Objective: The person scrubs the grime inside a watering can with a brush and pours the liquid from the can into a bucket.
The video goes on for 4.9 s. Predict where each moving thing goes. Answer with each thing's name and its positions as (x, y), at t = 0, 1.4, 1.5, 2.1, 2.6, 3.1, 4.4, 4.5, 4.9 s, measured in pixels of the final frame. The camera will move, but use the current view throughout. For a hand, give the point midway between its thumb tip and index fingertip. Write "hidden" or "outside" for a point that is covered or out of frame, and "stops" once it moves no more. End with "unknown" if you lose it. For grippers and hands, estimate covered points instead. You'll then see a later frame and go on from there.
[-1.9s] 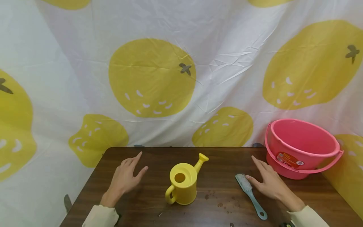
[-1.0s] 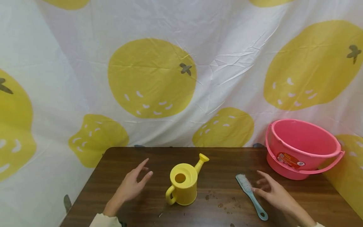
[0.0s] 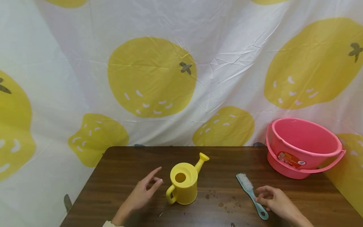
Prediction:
left hand: (165, 170) (176, 172) (176, 172) (178, 171) stops

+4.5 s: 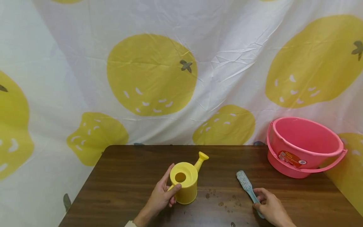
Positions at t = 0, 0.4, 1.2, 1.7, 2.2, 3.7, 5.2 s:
yellow watering can: (184, 182) (184, 182) (184, 183) (184, 182) hidden (186, 182) (195, 182)
light blue scrub brush: (251, 192) (250, 191) (254, 188) (256, 183) (255, 177) (247, 175) (242, 176)
right hand: (251, 193) (253, 192) (257, 187) (256, 184) (255, 179) (247, 175) (241, 176)

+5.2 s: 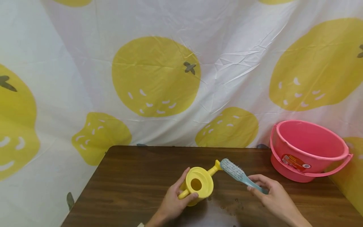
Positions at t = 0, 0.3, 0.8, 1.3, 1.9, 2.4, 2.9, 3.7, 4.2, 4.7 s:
yellow watering can: (197, 184) (199, 184) (206, 185) (209, 187) stops
light blue scrub brush: (244, 178) (243, 180) (241, 184) (239, 189) (237, 192) (236, 194) (234, 190) (234, 189) (233, 188) (231, 187)
left hand: (195, 177) (199, 178) (206, 179) (210, 181) (212, 181) (212, 181) (211, 180) (213, 181) stops
right hand: (244, 179) (243, 181) (241, 184) (241, 190) (240, 193) (238, 194) (236, 190) (238, 188) (236, 186) (232, 184)

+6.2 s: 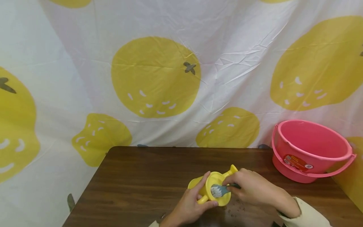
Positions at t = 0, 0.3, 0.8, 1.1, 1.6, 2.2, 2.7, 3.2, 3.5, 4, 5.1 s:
light blue scrub brush: (225, 189) (223, 190) (220, 192) (219, 193) (221, 193) (222, 193) (223, 192) (225, 192) (224, 192) (223, 192) (220, 196)
right hand: (223, 185) (222, 184) (218, 189) (218, 190) (220, 190) (221, 189) (222, 189) (224, 189) (224, 188) (222, 189) (220, 193)

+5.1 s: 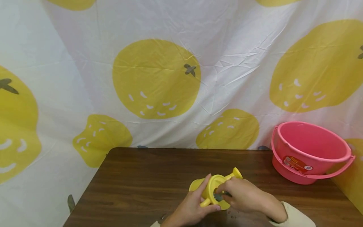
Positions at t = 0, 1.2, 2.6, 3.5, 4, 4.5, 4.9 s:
light blue scrub brush: (220, 197) (223, 192) (223, 199) (228, 196) (227, 196) (225, 198) (224, 199)

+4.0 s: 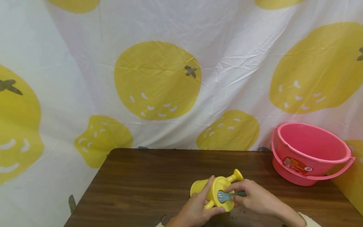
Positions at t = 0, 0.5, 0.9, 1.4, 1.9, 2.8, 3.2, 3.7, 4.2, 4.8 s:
right hand: (226, 192) (223, 194) (223, 198) (226, 200) (226, 192) (226, 194) (227, 197) (228, 195) (230, 195) (230, 197)

